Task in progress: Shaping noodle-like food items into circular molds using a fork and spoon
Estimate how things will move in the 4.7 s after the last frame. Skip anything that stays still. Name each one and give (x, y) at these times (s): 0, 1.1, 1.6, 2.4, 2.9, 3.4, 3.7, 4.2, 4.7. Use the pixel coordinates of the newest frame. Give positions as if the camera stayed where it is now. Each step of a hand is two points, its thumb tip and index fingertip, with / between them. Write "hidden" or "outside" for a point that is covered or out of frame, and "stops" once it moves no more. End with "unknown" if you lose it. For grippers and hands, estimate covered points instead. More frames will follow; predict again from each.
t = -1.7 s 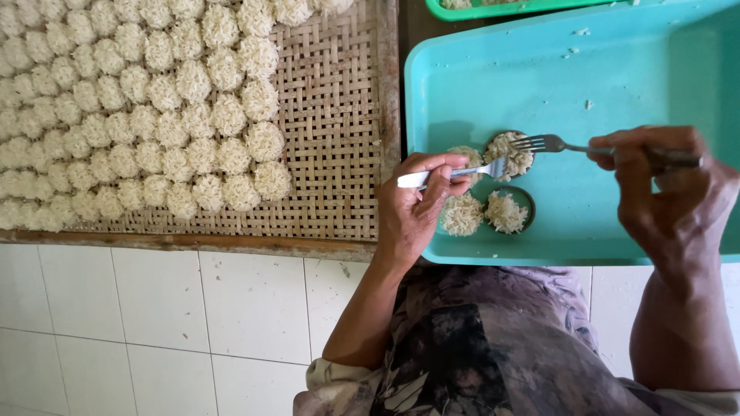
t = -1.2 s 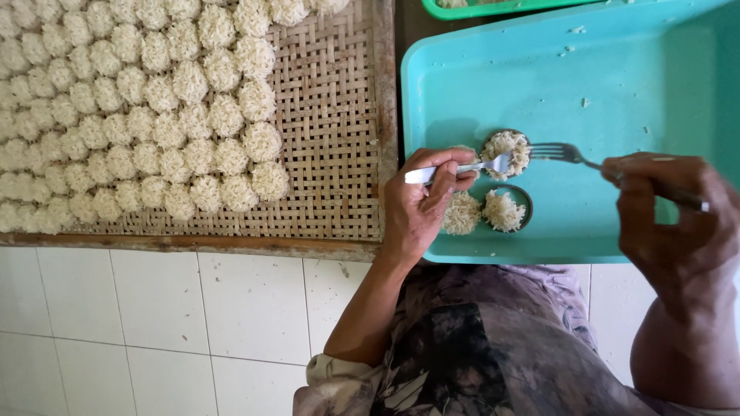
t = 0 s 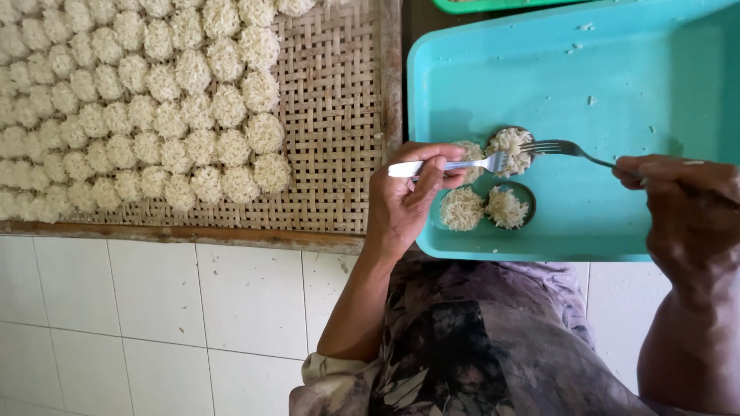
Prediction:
shiny silver fork: (449, 165) (447, 166) (453, 158) (428, 156) (428, 156) (432, 155) (431, 157) (442, 165) (440, 160)
dark metal fork: (610, 164) (611, 159) (595, 160) (571, 166) (579, 157) (595, 163) (583, 180) (624, 165) (588, 177)
left hand: (443, 167)/(452, 151) (444, 164)/(452, 152) (450, 157)/(457, 146) (424, 154)/(432, 140) (425, 157)/(431, 142) (430, 154)/(437, 140) (429, 156)/(435, 142) (439, 163)/(447, 151) (438, 159)/(445, 146)
right hand: (643, 182)/(649, 170) (631, 155)/(641, 149) (612, 156)/(620, 158) (578, 169)/(583, 168) (590, 154)/(597, 156) (611, 159)/(618, 154) (598, 189)/(601, 178) (653, 164)/(654, 150) (607, 184)/(606, 171)

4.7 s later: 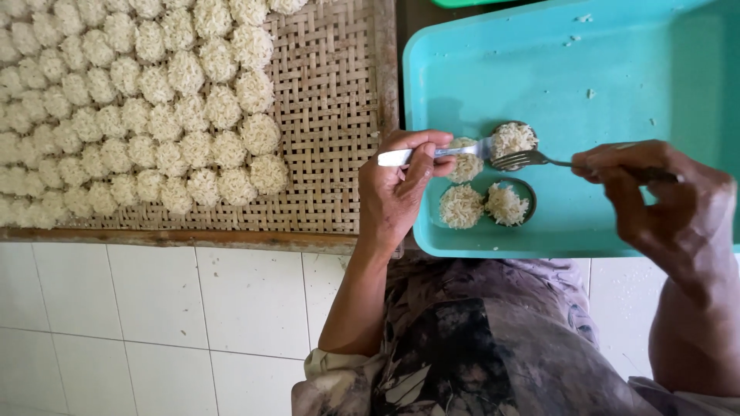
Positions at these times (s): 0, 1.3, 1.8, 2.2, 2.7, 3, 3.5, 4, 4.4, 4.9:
shiny silver fork: (436, 153) (447, 157) (432, 190) (441, 193) (458, 191) (454, 190) (449, 187) (454, 185) (415, 183) (429, 191)
dark metal fork: (585, 166) (630, 141) (598, 197) (604, 184) (575, 207) (602, 205) (584, 193) (602, 211) (578, 199) (584, 192)
left hand: (434, 151)/(441, 138) (439, 160)/(448, 143) (428, 187)/(438, 177) (440, 191)/(449, 181) (459, 192)/(466, 180) (455, 192)/(461, 180) (448, 186)/(456, 175) (455, 186)/(463, 174) (407, 183)/(417, 171) (426, 191)/(433, 180)
right hand: (604, 174)/(603, 160) (661, 140)/(649, 136) (615, 193)/(619, 178) (617, 176)/(621, 165) (582, 217)/(583, 208) (615, 209)/(636, 197) (598, 199)/(608, 197) (619, 213)/(638, 209) (595, 212)/(633, 204) (600, 204)/(606, 195)

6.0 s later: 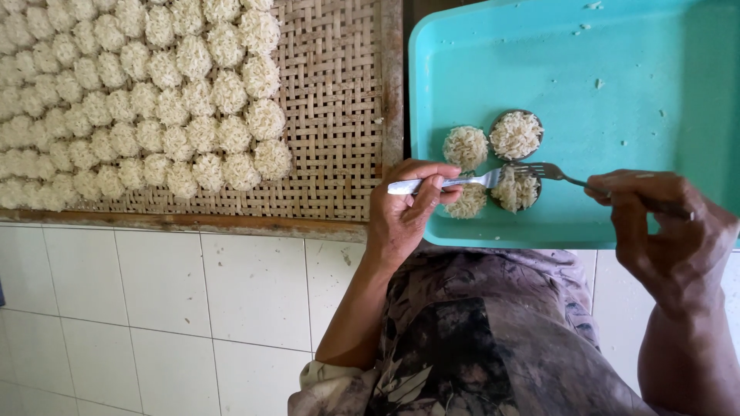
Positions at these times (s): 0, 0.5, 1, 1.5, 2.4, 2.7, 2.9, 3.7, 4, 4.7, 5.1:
dark metal fork: (599, 190) (597, 193) (611, 195) (590, 183) (603, 190) (597, 186) (614, 190) (525, 199) (523, 191) (604, 197) (602, 189)
right hand: (614, 194)/(618, 185) (613, 190)/(619, 190) (631, 209)/(652, 196) (607, 190)/(616, 180) (630, 200)/(628, 184) (611, 196)/(613, 183) (634, 203)/(633, 184) (508, 237)/(503, 236) (504, 222)/(497, 221) (638, 202)/(658, 197) (624, 189)/(644, 182)

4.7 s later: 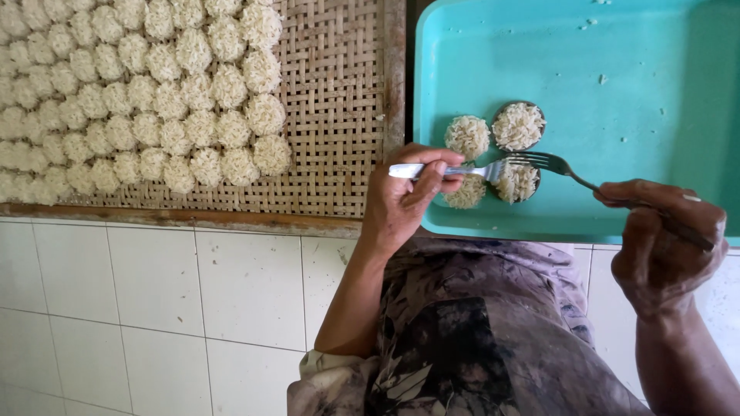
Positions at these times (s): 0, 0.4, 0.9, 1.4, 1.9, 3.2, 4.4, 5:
shiny silver fork: (447, 171) (454, 173) (436, 166) (447, 169) (439, 170) (441, 182) (448, 183) (450, 193)
dark metal fork: (606, 193) (604, 186) (617, 174) (618, 173) (604, 168) (611, 181) (623, 199) (604, 203)
left hand: (445, 170)/(453, 159) (452, 172)/(459, 163) (428, 167)/(438, 154) (443, 168)/(452, 156) (435, 168)/(442, 156) (436, 180)/(445, 170) (441, 182)/(452, 172) (451, 193)/(458, 184)
right hand: (640, 198)/(661, 193) (626, 186)/(647, 178) (642, 171)/(650, 156) (641, 168)/(651, 154) (628, 168)/(636, 160) (637, 179)/(639, 165) (648, 210)/(638, 195) (630, 213)/(633, 193)

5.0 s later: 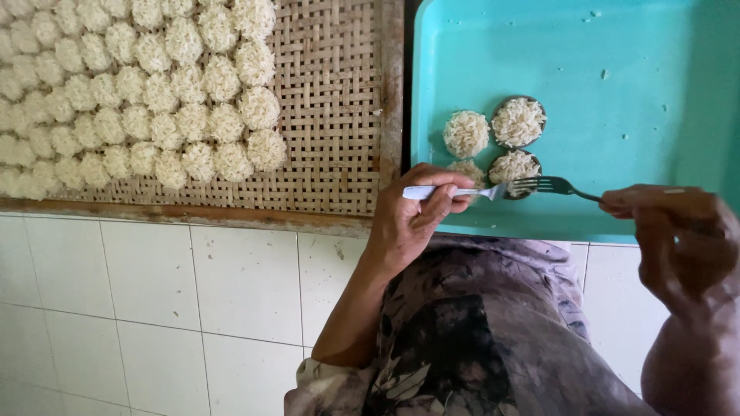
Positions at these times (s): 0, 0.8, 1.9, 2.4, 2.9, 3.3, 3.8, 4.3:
shiny silver fork: (454, 192) (433, 189) (438, 184) (450, 190) (454, 180) (454, 176) (436, 176) (421, 173)
dark metal fork: (610, 203) (585, 206) (583, 203) (589, 208) (623, 196) (618, 192) (595, 194) (597, 175)
left hand: (455, 192)/(462, 183) (433, 186)/(441, 174) (437, 182)/(446, 171) (448, 188)/(457, 176) (452, 181)/(461, 169) (453, 174)/(462, 163) (426, 174)/(437, 159) (413, 173)/(422, 157)
right hand: (636, 213)/(640, 194) (602, 202)/(607, 202) (604, 211)/(607, 207) (609, 210)/(613, 206) (642, 207)/(643, 196) (640, 205)/(645, 187) (621, 191)/(624, 184) (622, 171)/(621, 171)

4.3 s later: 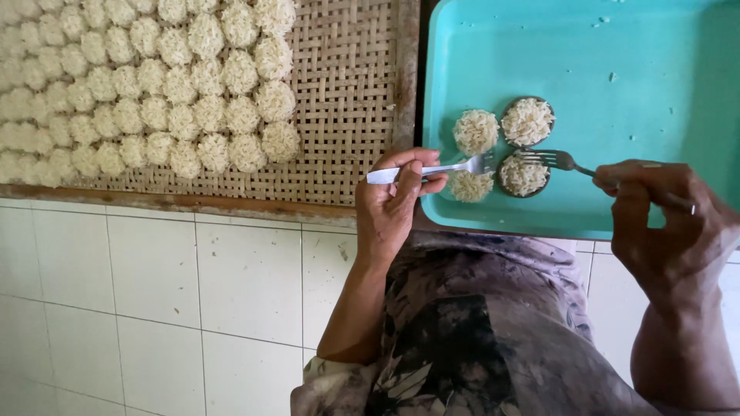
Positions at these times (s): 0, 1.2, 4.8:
shiny silver fork: (429, 170) (435, 174) (473, 147)
dark metal fork: (604, 177) (589, 181) hidden
left hand: (421, 169)/(430, 155) (428, 171)/(439, 159) (476, 150)/(482, 131)
right hand: (629, 173)/(628, 172) (611, 165)/(612, 169) outside

